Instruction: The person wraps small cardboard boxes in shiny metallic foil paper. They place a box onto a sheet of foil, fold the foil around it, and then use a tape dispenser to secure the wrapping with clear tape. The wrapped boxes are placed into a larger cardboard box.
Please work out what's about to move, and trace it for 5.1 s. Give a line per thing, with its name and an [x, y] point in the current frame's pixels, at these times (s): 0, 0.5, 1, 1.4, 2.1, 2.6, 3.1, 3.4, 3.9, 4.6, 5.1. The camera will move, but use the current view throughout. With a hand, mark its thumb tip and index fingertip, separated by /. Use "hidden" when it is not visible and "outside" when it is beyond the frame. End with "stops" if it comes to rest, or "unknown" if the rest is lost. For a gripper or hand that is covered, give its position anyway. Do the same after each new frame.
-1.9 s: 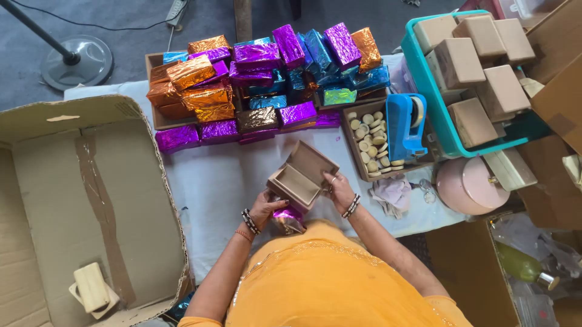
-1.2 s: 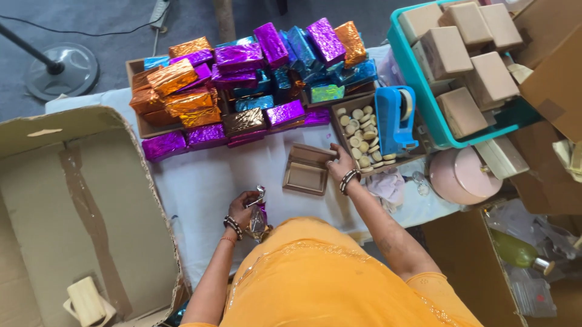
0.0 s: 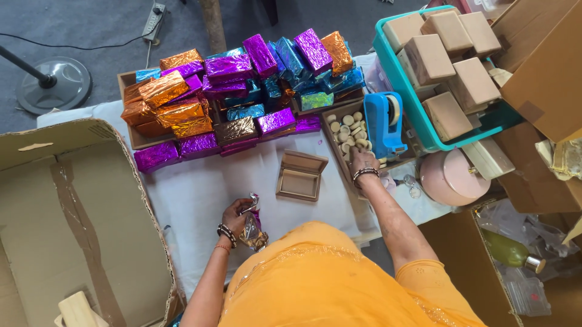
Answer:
small brown hinged box: [301, 176] [301, 176] [301, 176] [301, 176] [301, 176] [301, 176] [301, 176] [301, 176] [301, 176] [294, 180] [287, 184]
small round wooden disc: hidden hidden [325, 173] [287, 180] [285, 180] [288, 185] stops
small round wooden disc: hidden hidden hidden hidden hidden hidden hidden hidden [326, 177] [298, 189] [298, 189]
right hand: [351, 163]/[353, 151] [358, 159]/[356, 152] [329, 181]/[331, 174] [324, 179]/[324, 173] [290, 186]/[291, 179] [298, 180]/[300, 178] [354, 166]/[356, 160] [353, 169]/[353, 164] [328, 181]/[331, 173] [314, 179]/[310, 173] [295, 208]/[312, 158]

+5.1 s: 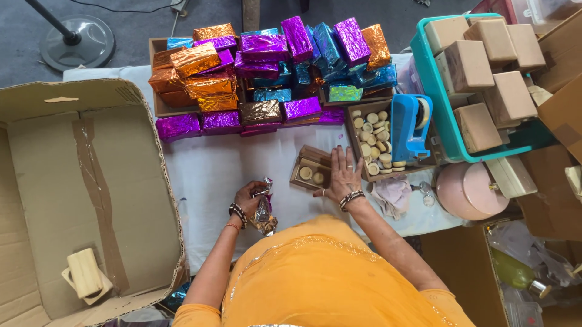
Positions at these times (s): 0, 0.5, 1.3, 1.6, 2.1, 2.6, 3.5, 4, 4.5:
small brown hinged box: [315, 170] [323, 174] [323, 174] [323, 174] [323, 174] [309, 175] [313, 183] [311, 178] [324, 174]
purple and silver foil sheet: [264, 209] [264, 208] [288, 187] [295, 185] [284, 172] [272, 137] [280, 98] [237, 149] [268, 163]
left hand: [266, 196]/[267, 185] [265, 194]/[266, 184] [281, 185]/[271, 160] [266, 187]/[258, 162] [254, 184]/[249, 167] [278, 186]/[285, 163] [278, 124]/[267, 109] [225, 165]/[228, 176] [264, 189]/[269, 183]
right hand: [314, 196]/[336, 148] [321, 209]/[320, 183] [305, 188]/[302, 182] [318, 183]/[316, 177] [309, 181]/[312, 170] [313, 193]/[317, 163] [277, 144]/[274, 125] [315, 197]/[319, 165] [327, 194]/[341, 168]

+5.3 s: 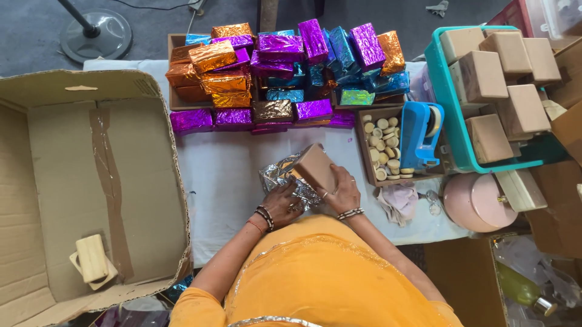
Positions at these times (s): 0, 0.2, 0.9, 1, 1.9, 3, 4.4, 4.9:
small brown hinged box: [315, 169] [313, 177] [325, 174] [325, 174] [306, 189] [329, 169] [306, 190] [303, 188]
purple and silver foil sheet: [286, 179] [289, 182] [302, 175] [302, 178] [300, 190] [308, 194] [304, 189] [302, 188]
left hand: [301, 213]/[297, 203] [282, 200]/[278, 199] [281, 191]/[283, 169] [292, 190]/[296, 173] [298, 199]/[291, 162] [298, 213]/[301, 190] [276, 183]/[275, 160] [274, 174]/[255, 152]
right hand: [319, 192]/[334, 165] [317, 197]/[329, 169] [328, 197]/[344, 170] [329, 197]/[344, 169] [320, 197]/[316, 185] [355, 170]/[344, 166] [322, 185]/[333, 171] [312, 205]/[305, 177]

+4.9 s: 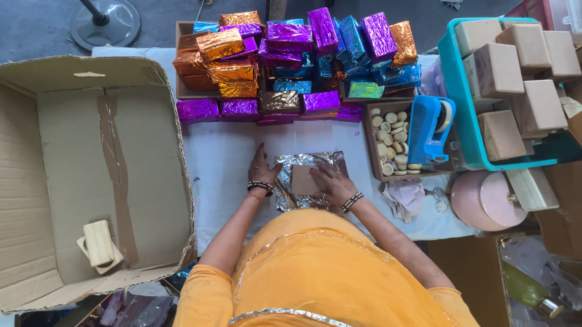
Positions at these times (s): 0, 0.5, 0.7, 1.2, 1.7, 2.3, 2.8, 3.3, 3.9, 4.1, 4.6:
purple and silver foil sheet: [308, 180] [309, 178] [307, 173] [305, 172] [307, 173] [306, 168] [306, 168] [307, 171] stops
left hand: [280, 166]/[262, 143] [282, 163]/[280, 160] [278, 156]/[276, 155] [279, 170]/[265, 148] [280, 158]/[266, 146] [307, 175]/[305, 170] [304, 194]/[303, 177] [297, 161]/[299, 156] [309, 176]/[309, 171] stops
right hand: [317, 197]/[311, 170] [324, 202]/[312, 171] [323, 201]/[313, 171] [318, 196]/[310, 166] [316, 196]/[310, 167] [314, 196]/[314, 162] [319, 192]/[311, 166] [321, 194]/[311, 167] [330, 159]/[347, 144] [338, 157]/[338, 153] [331, 153]/[348, 146]

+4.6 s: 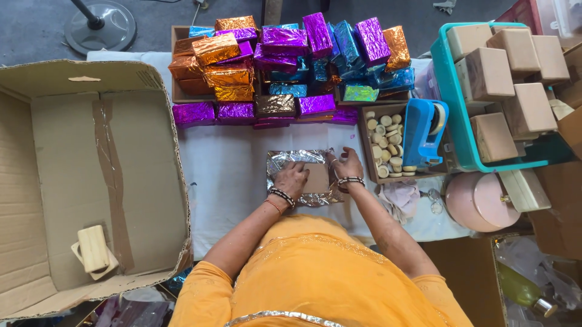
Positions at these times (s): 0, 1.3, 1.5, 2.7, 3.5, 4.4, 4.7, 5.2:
purple and silver foil sheet: [304, 176] [297, 176] [302, 176] [292, 173] [299, 173] stops
left hand: [305, 179]/[306, 174] [310, 192]/[308, 173] [311, 191]/[309, 173] [311, 189]/[319, 157] [313, 189]/[317, 168] stops
right hand: [329, 156]/[346, 149] [327, 172]/[328, 160] [327, 167]/[341, 143] [325, 181]/[320, 166] [337, 172]/[334, 162] [339, 187]/[339, 191] [345, 189]/[352, 185] [331, 188]/[330, 192]

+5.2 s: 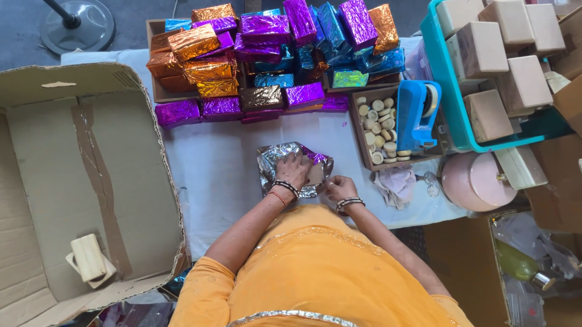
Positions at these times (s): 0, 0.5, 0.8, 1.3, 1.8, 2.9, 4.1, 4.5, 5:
small brown hinged box: [313, 174] [312, 171] [312, 173] [308, 166] [309, 170] [295, 171] [448, 137] [499, 121] [486, 117]
left hand: [306, 182]/[310, 161] [307, 180]/[312, 159] [308, 180]/[312, 160] [308, 178]/[303, 158] [297, 190]/[304, 165] [289, 195]/[277, 171] [290, 197]/[275, 171] [287, 198]/[271, 175] [285, 201]/[270, 180]
right hand: [326, 181]/[325, 186] [326, 172]/[318, 174] [322, 171]/[320, 169] [314, 179]/[314, 161] [325, 185]/[328, 176] [309, 190]/[298, 156] [473, 156]/[435, 141] [514, 133]/[491, 127] [510, 123]/[502, 118]

